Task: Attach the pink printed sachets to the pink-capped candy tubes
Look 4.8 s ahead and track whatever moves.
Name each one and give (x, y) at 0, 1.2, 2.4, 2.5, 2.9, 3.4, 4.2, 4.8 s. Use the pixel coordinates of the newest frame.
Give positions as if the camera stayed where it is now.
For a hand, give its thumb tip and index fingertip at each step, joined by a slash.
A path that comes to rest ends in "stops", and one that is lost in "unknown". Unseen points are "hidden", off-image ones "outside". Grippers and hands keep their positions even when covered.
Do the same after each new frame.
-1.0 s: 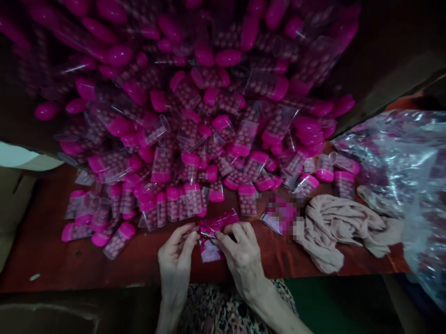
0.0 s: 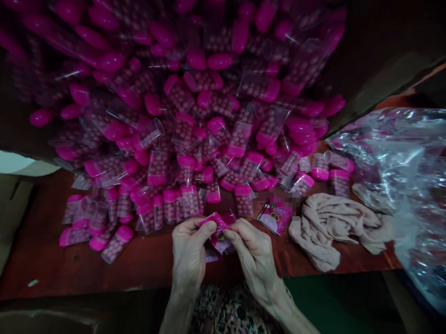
pink printed sachet: (217, 230) (195, 220) (204, 204) (206, 202) (218, 207) (218, 205) (209, 202) (209, 207)
pink-capped candy tube: (244, 200) (244, 197) (227, 228) (228, 229) (231, 231) (229, 230) (224, 224) (229, 229)
left hand: (217, 220)/(211, 221) (182, 206)/(180, 210) (218, 210)/(207, 206) (221, 210)/(210, 207) (232, 225)/(224, 204) (230, 218)/(228, 211) (215, 209)/(221, 209) (230, 221)/(233, 215)
right hand: (228, 228)/(226, 244) (240, 199)/(248, 193) (222, 238)/(237, 206) (221, 240)/(238, 205) (221, 245)/(239, 199) (223, 241)/(244, 194) (223, 231)/(235, 203) (229, 234)/(249, 197)

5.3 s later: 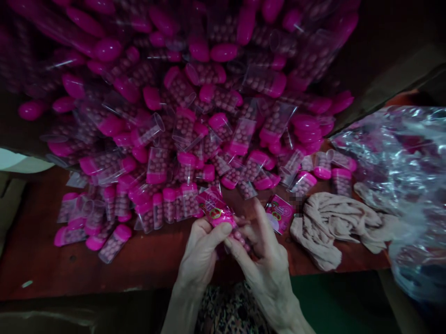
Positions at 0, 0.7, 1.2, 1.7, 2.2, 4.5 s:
pink printed sachet: (215, 207) (207, 206) (206, 205) (214, 206) (215, 207) hidden
pink-capped candy tube: (233, 232) (223, 232) (222, 228) (227, 229) (223, 226) hidden
left hand: (230, 221)/(236, 220) (215, 212)/(221, 217) (217, 215)/(220, 219) (220, 220)/(225, 221) (219, 219)/(223, 221) (275, 252)/(275, 244)
right hand: (232, 235)/(250, 198) (224, 245)/(244, 198) (224, 235)/(241, 201) (229, 234)/(246, 203) (221, 241)/(226, 212) (299, 245)/(303, 230)

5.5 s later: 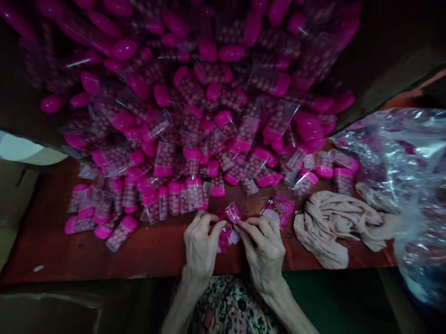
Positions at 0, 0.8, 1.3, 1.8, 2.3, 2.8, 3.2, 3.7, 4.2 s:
pink printed sachet: (230, 221) (227, 233) (230, 242) (249, 258) (251, 258) (256, 261) (280, 268) (261, 251) (241, 234)
left hand: (222, 220)/(220, 223) (212, 231)/(216, 226) (218, 234)/(221, 226) (247, 273)/(242, 252) (250, 272)/(245, 252) (254, 278)/(249, 252) (276, 293)/(272, 262) (247, 233)/(248, 241) (243, 226)/(243, 238)
right hand: (243, 224)/(237, 223) (247, 242)/(232, 234) (251, 252)/(237, 240) (269, 278)/(263, 271) (258, 268)/(253, 280) (258, 275)/(253, 285) (276, 276)/(266, 274) (276, 245)/(274, 257) (248, 233)/(250, 254)

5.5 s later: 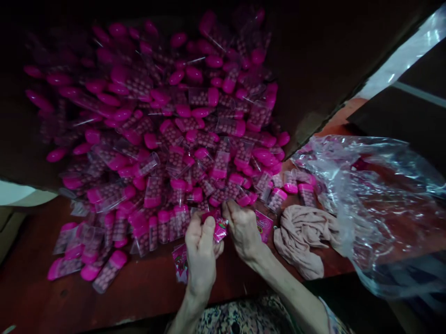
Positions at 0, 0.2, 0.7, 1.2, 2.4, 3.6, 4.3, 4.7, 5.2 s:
pink printed sachet: (218, 227) (218, 226) (224, 245) (227, 240) (210, 233) (185, 230) (188, 225) (190, 224) (193, 227)
pink-capped candy tube: hidden hidden hidden hidden hidden (238, 196) (212, 241) (215, 241) (216, 245)
left hand: (212, 215)/(212, 219) (210, 213)/(211, 217) (224, 237)/(229, 238) (212, 244)/(222, 227) (206, 224)/(201, 225) (178, 214)/(173, 215) (183, 212)/(182, 212) (187, 212)/(183, 213) (196, 214)/(189, 214)
right hand: (224, 205)/(223, 222) (231, 209)/(236, 226) (233, 238)/(233, 247) (244, 239)/(239, 243) (226, 235)/(220, 240) (234, 200)/(238, 194) (214, 245)/(216, 234) (217, 243)/(219, 233) (219, 248)/(220, 239)

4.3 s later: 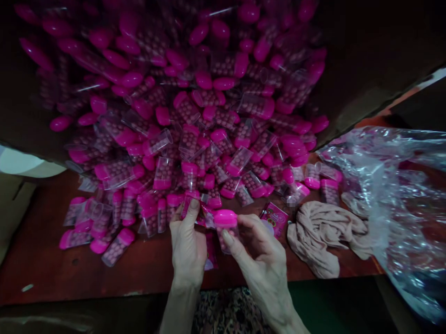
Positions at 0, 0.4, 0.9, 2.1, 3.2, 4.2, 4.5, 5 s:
pink printed sachet: (200, 211) (203, 210) (205, 214) (225, 206) (229, 208) (233, 208) (228, 204) (225, 206)
pink-capped candy tube: (226, 230) (229, 230) (229, 235) (240, 239) (237, 236) (238, 234) (240, 233) (236, 232)
left hand: (196, 197)/(194, 197) (200, 197)/(194, 198) (209, 200)/(201, 199) (239, 217)/(239, 221) (245, 224)/(251, 223) (239, 218)/(247, 217) (229, 217)/(241, 212) (227, 218)/(231, 209)
right hand: (229, 234)/(231, 223) (232, 233)/(235, 223) (233, 238)/(234, 229) (240, 241)/(241, 229) (240, 239)/(241, 232) (243, 237)/(234, 241) (242, 236)/(235, 237) (241, 233)/(234, 243)

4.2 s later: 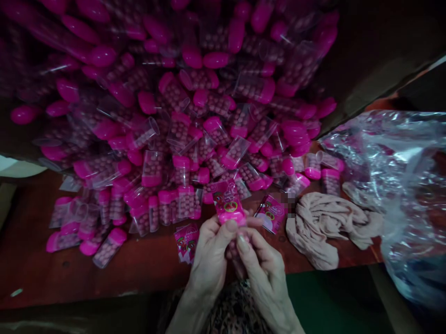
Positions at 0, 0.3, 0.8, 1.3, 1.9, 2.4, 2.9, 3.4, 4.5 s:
pink printed sachet: (228, 204) (223, 201) (219, 203) (221, 201) (219, 203) (223, 200) (219, 203) (215, 207) (207, 209)
pink-capped candy tube: (234, 233) (236, 231) (232, 231) (233, 231) (230, 229) (232, 224) (230, 228) (226, 230) (221, 233)
left hand: (234, 216)/(244, 214) (224, 215)/(237, 209) (222, 216)/(226, 206) (225, 216)/(230, 207) (221, 219)/(220, 214) (207, 215)/(218, 209) (226, 222)/(228, 216) (221, 218)/(224, 212) (224, 223)/(231, 220)
right hand: (239, 236)/(230, 240) (238, 235)/(231, 235) (237, 231)/(230, 241) (238, 234)/(230, 240) (234, 228)/(228, 242) (237, 226)/(232, 237) (232, 231)/(227, 239) (228, 233)/(220, 233) (224, 243)/(216, 239)

